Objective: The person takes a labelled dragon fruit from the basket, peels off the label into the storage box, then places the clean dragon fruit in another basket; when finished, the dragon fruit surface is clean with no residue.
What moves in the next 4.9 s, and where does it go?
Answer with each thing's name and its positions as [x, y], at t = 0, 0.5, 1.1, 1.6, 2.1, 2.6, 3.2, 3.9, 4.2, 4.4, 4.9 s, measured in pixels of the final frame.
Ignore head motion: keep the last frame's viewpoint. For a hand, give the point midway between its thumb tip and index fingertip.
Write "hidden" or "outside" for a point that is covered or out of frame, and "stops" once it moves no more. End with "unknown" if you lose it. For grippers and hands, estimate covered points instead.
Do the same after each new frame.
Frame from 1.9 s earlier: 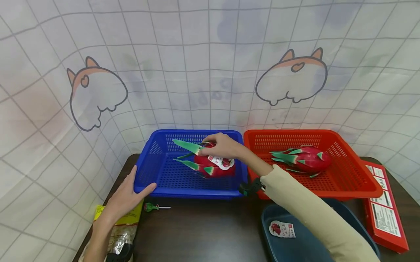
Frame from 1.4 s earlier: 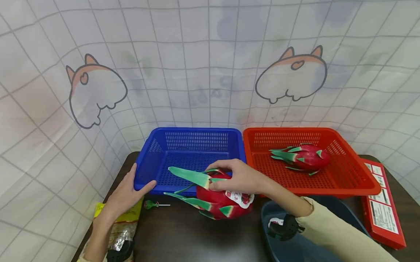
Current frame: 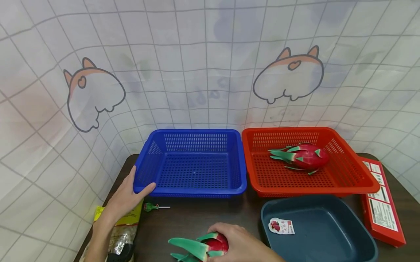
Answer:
red dragon fruit with green leaves: [214, 250] [214, 249] [216, 249] [218, 250] [222, 252] [223, 251] stops
right hand: [206, 243] [205, 242] [207, 237] [230, 242] [235, 248] [238, 250] [237, 250] [240, 248] [241, 248] stops

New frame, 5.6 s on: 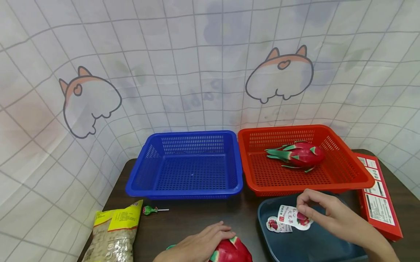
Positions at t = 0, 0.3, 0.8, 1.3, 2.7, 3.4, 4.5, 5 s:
white and red fruit label: [295, 218] [306, 212] [308, 214] [311, 224] [309, 223] [305, 218] stops
right hand: [294, 207] [303, 202] [305, 205] [307, 215] [307, 220] [302, 213] [300, 213] [310, 196]

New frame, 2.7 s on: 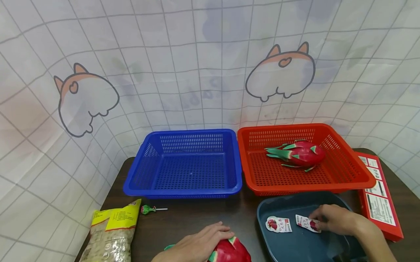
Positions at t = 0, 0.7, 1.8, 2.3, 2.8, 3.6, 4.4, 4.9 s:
right hand: [306, 220] [302, 213] [300, 212] [310, 196] [337, 171] [362, 166] [349, 167] [348, 167]

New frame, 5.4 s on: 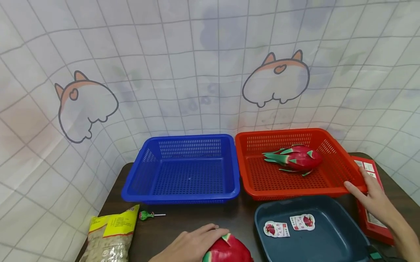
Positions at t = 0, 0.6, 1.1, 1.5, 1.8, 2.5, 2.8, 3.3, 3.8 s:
red dragon fruit with green leaves: [223, 253] [260, 197] [301, 167] [308, 170] [311, 172] [309, 178] [306, 178] [304, 178] [302, 178]
left hand: [226, 246] [260, 194] [298, 166] [307, 170] [312, 169] [311, 173] [306, 173] [303, 173] [297, 171]

